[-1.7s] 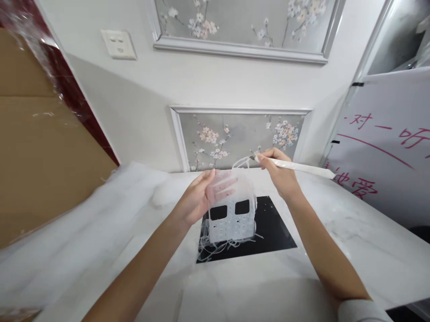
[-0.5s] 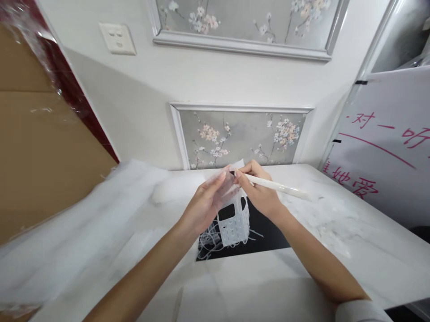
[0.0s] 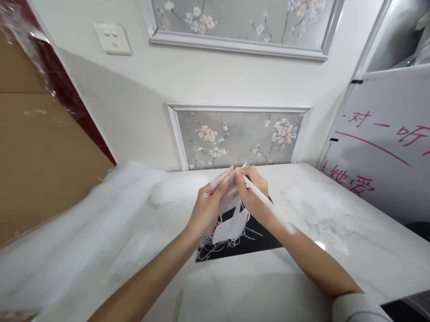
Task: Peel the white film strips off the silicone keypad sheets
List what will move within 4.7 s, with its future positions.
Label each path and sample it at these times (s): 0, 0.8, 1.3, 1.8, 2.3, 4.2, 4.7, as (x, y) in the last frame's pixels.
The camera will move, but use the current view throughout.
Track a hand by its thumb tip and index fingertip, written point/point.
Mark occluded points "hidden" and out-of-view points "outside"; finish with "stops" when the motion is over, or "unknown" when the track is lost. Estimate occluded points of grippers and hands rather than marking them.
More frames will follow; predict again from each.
white-handled craft knife: (267, 204) (267, 193) (269, 182) (260, 185) (282, 180) (260, 176) (241, 190)
translucent silicone keypad sheet: (226, 211) (223, 204) (223, 211) (231, 209) (223, 201) (240, 201) (193, 177)
translucent silicone keypad sheet: (242, 207) (242, 209) (252, 213) (256, 210) (243, 197) (249, 210) (235, 204)
left hand: (232, 179)/(236, 168) (232, 183)/(241, 181) (227, 176)/(233, 170) (237, 182)/(243, 183) (235, 181)/(240, 180) (241, 193)/(248, 200) (180, 168)/(193, 174)
right hand: (241, 169)/(241, 176) (237, 168)/(247, 181) (239, 164)/(248, 179) (247, 158)/(247, 163) (244, 166)/(243, 176) (234, 170)/(242, 183) (235, 192)/(239, 192)

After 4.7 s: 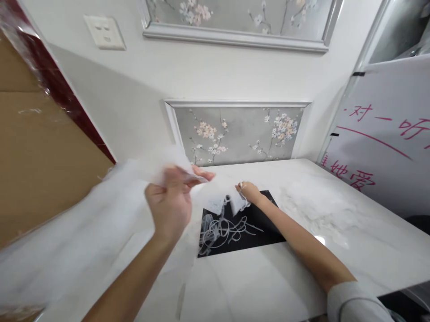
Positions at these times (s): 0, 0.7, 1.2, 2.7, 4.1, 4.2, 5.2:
white-handled craft knife: (241, 186) (347, 152) (336, 154) (269, 171) (320, 157) (287, 164) (272, 168)
translucent silicone keypad sheet: (190, 174) (177, 177) hidden hidden hidden hidden hidden
translucent silicone keypad sheet: (235, 200) (303, 172) (302, 177) (227, 208) (210, 176) (218, 199) (218, 205)
left hand: (176, 165)/(190, 172) (182, 178)/(185, 181) (178, 167)/(161, 160) (238, 188)/(234, 186) (218, 173)/(219, 169) (224, 190)/(229, 182) (222, 185)/(226, 172)
right hand: (235, 189)/(238, 189) (306, 139)/(306, 149) (294, 143)/(296, 151) (238, 177)/(240, 181) (275, 150)/(277, 155) (254, 168)/(256, 173) (242, 170)/(249, 176)

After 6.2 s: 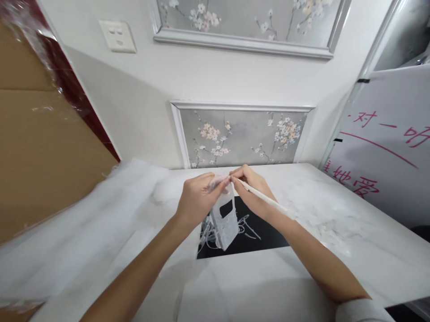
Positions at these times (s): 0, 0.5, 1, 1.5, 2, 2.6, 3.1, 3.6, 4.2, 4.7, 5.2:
white-handled craft knife: (263, 198) (266, 165) (290, 164) (280, 166) (267, 206) (322, 170) (393, 157) (381, 162) (287, 176) (276, 193) (263, 213)
translucent silicone keypad sheet: (225, 211) (226, 197) (177, 185) (191, 178) (228, 201) (263, 154) (310, 140) (296, 148) (251, 199) (215, 179) (207, 182)
left hand: (230, 181)/(228, 191) (227, 172)/(226, 178) (174, 157)/(174, 151) (188, 155)/(195, 153) (223, 168)/(234, 164) (160, 150)/(169, 145) unknown
right hand: (234, 179)/(233, 184) (244, 162)/(249, 168) (267, 163)/(265, 171) (258, 169)/(252, 176) (232, 181)/(234, 184) (290, 139)/(287, 149) (357, 130)/(356, 137) (344, 126)/(340, 136) (253, 158)/(249, 168) (243, 168)/(238, 165) (228, 194)/(231, 199)

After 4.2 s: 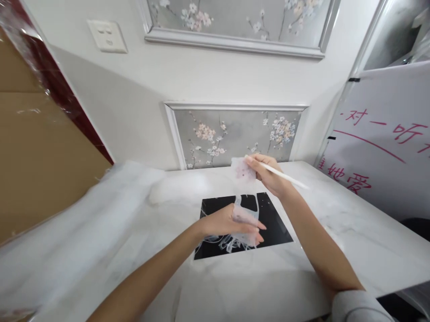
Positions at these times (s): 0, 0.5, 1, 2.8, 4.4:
white-handled craft knife: (281, 175) (270, 192) (258, 212) (305, 167) (291, 218)
translucent silicone keypad sheet: (246, 199) (210, 180) (202, 183) hidden hidden
left hand: (255, 229)/(266, 219) (220, 174)/(205, 153) (208, 170)/(193, 154) (201, 160)/(206, 161) (182, 205)/(189, 178)
right hand: (247, 158)/(243, 168) (237, 168)/(233, 166) (223, 194)/(226, 200) (293, 168)/(292, 167) (278, 201)/(275, 203)

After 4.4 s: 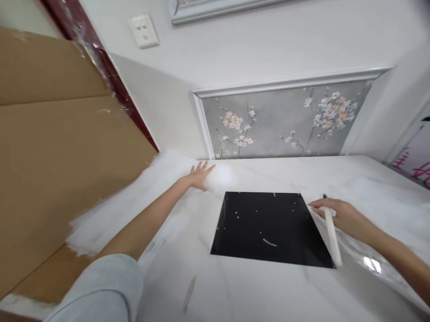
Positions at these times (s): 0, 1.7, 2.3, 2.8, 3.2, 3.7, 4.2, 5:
white-handled craft knife: (331, 233) (247, 264) (277, 229) (298, 207) (313, 213) (316, 216) (314, 212) (321, 220)
translucent silicone keypad sheet: hidden (159, 233) (237, 225) (267, 209) (272, 222) (274, 217) (275, 218) (267, 211)
translucent silicone keypad sheet: hidden (160, 225) (233, 217) (260, 202) (267, 218) (268, 214) (270, 216) (268, 208)
left hand: (204, 192)/(212, 166) (155, 227)/(139, 236) (237, 216)/(233, 222) (261, 200)/(263, 210) (255, 208)/(271, 220) (255, 205)/(268, 217) (255, 207)/(268, 219) (255, 215)/(262, 219)
right hand: (313, 207)/(309, 207) (231, 238)/(229, 240) (247, 217)/(239, 218) (270, 200)/(267, 210) (283, 201)/(285, 211) (285, 201)/(287, 207) (287, 203)/(287, 205) (298, 195)/(300, 192)

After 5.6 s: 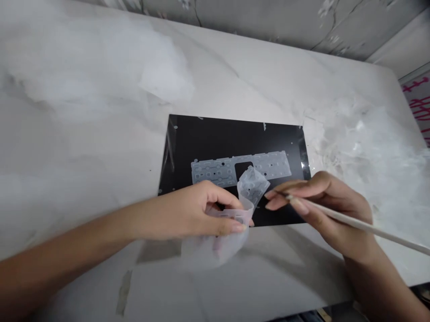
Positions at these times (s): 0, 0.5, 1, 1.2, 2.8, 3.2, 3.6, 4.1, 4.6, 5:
white-handled craft knife: (356, 224) (343, 237) (339, 203) (333, 209) (391, 192) (403, 169) (334, 201) (335, 203) (349, 251) (379, 206)
translucent silicone keypad sheet: (241, 209) (231, 234) (244, 185) (241, 190) (229, 180) (229, 181) (232, 186) stops
left hand: (245, 230)/(248, 234) (239, 245)/(239, 239) (232, 164)/(249, 166) (246, 186)/(252, 177) (248, 201)/(250, 194) (246, 195)/(246, 187) (255, 201)/(259, 202) (256, 204)/(258, 204) (255, 206)/(257, 201) (248, 195)/(249, 186)
right hand: (291, 209)/(292, 201) (271, 257)/(277, 260) (274, 191)/(272, 189) (267, 198)/(268, 195) (331, 153)/(337, 150) (345, 149)/(343, 154) (280, 198)/(284, 209) (276, 200)/(277, 207) (265, 211)/(264, 210) (305, 165)/(305, 165)

